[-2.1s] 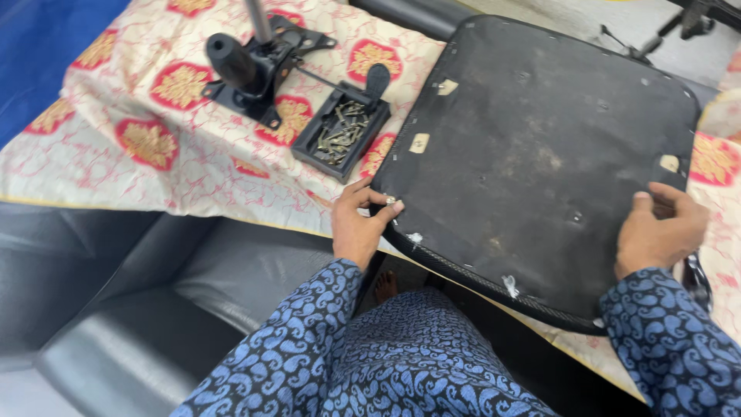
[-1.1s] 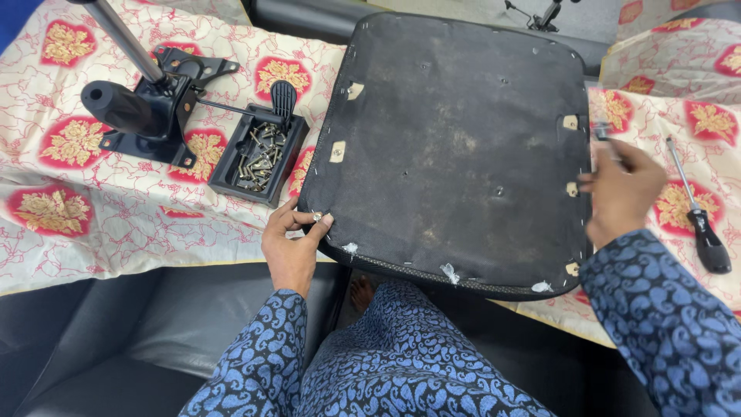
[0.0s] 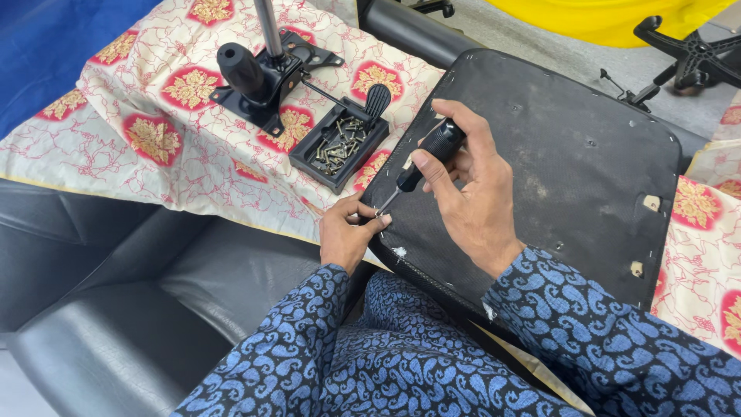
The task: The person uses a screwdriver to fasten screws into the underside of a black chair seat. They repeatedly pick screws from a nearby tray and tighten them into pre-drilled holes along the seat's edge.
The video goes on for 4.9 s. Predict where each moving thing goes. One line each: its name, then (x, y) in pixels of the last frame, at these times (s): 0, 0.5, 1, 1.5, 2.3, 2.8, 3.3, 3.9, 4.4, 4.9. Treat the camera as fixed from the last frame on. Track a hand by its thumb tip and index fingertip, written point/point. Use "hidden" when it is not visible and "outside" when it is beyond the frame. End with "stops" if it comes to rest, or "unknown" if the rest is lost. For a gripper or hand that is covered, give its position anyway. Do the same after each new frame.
black-handled screwdriver: (416, 171) (408, 172) (417, 163) (392, 167) (389, 164) (388, 167) (375, 170) (374, 171) (372, 163) (372, 160)
right hand: (416, 157)/(438, 106) (415, 158)/(438, 105) (428, 147)/(455, 98) (388, 157)/(390, 119) (401, 151)/(401, 92) (393, 159)/(386, 102) (385, 161)/(380, 109) (378, 161)/(374, 123) (387, 152)/(383, 109) (393, 147)/(389, 98)

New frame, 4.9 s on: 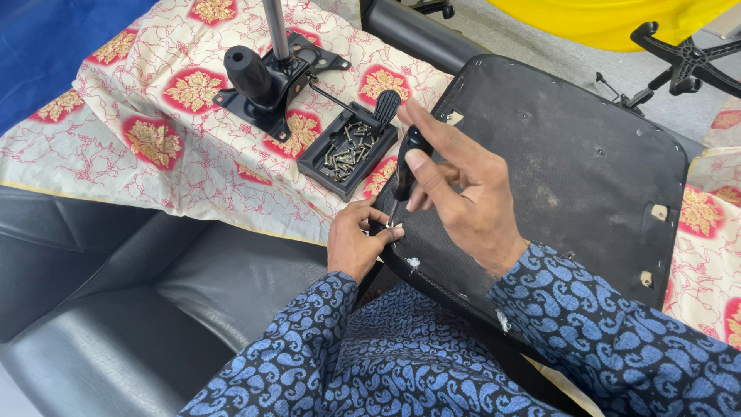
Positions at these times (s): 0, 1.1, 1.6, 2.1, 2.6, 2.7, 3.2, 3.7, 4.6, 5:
right hand: (417, 162)/(413, 111) (430, 173)/(418, 119) (430, 171)/(428, 114) (422, 155)/(406, 115) (407, 168)/(408, 135) (420, 157)/(407, 121) (408, 167)/(406, 127) (411, 171)/(409, 134) (424, 167)/(419, 118) (426, 164)/(407, 129)

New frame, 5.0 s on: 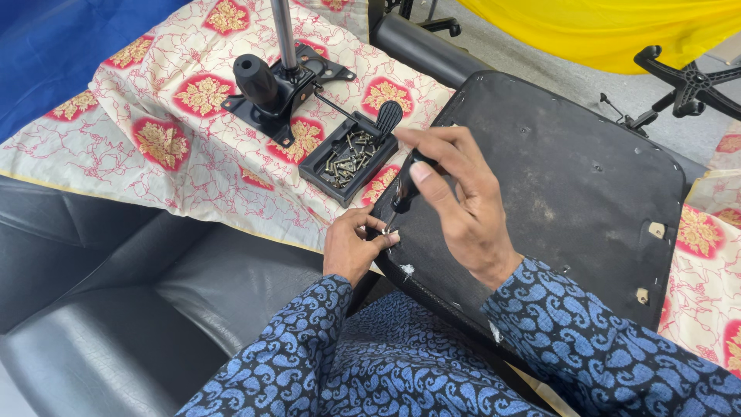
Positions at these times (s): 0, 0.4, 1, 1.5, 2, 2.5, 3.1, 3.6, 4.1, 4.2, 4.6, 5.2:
right hand: (417, 168)/(400, 135) (404, 167)/(405, 144) (402, 175)/(403, 148) (405, 174)/(409, 143) (407, 172)/(406, 130) (418, 165)/(419, 113) (406, 168)/(407, 121) (415, 173)/(416, 119) (428, 161)/(422, 114) (412, 163)/(411, 124) (428, 150)/(417, 107) (413, 153)/(408, 116)

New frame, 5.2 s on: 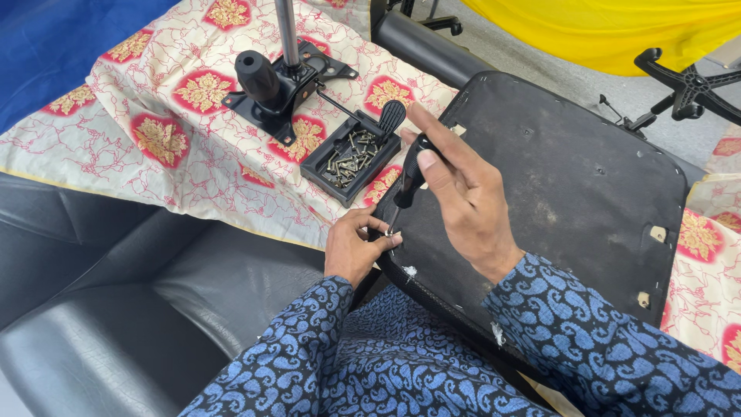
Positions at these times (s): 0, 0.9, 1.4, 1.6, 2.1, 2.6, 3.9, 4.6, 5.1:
right hand: (422, 156)/(416, 117) (418, 153)/(412, 128) (409, 164)/(411, 136) (428, 152)/(419, 114) (420, 159)/(410, 118) (406, 172)/(410, 146) (422, 165)/(414, 134) (436, 168)/(421, 130) (434, 168)/(422, 130)

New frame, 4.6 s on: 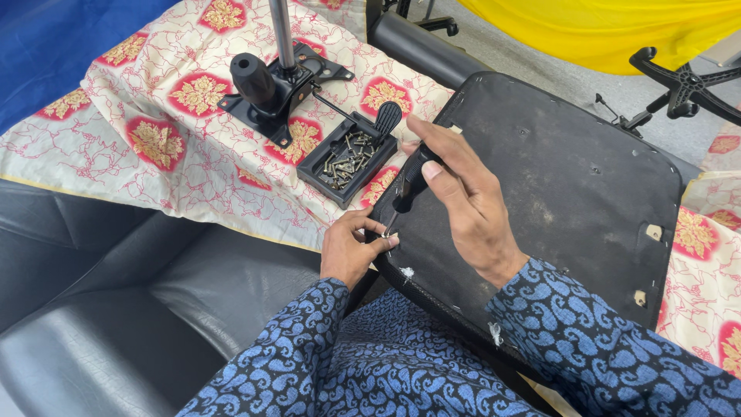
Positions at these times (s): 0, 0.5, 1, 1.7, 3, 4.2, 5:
right hand: (430, 168)/(415, 130) (428, 169)/(416, 131) (413, 178)/(416, 146) (418, 184)/(412, 151) (433, 175)/(418, 130) (421, 173)/(415, 128) (425, 176)/(422, 133)

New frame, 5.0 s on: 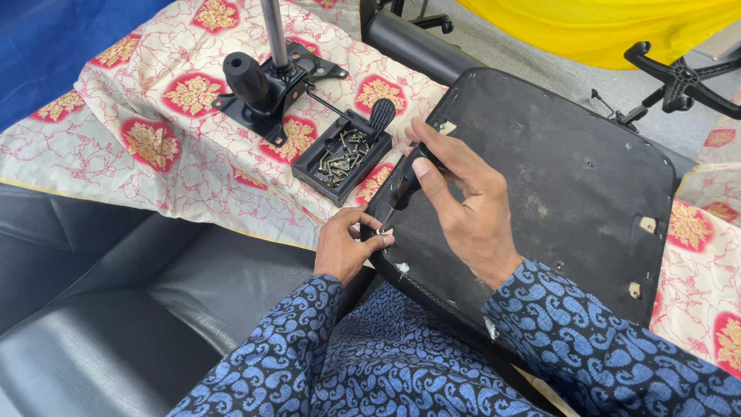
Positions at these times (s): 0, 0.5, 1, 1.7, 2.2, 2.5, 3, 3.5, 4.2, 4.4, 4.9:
right hand: (419, 167)/(415, 124) (425, 169)/(417, 119) (417, 156)/(405, 116) (419, 158)/(413, 118) (417, 161)/(401, 131) (405, 167)/(399, 133) (421, 156)/(411, 115) (430, 166)/(415, 124) (411, 166)/(407, 121) (409, 166)/(409, 134) (397, 171)/(396, 143)

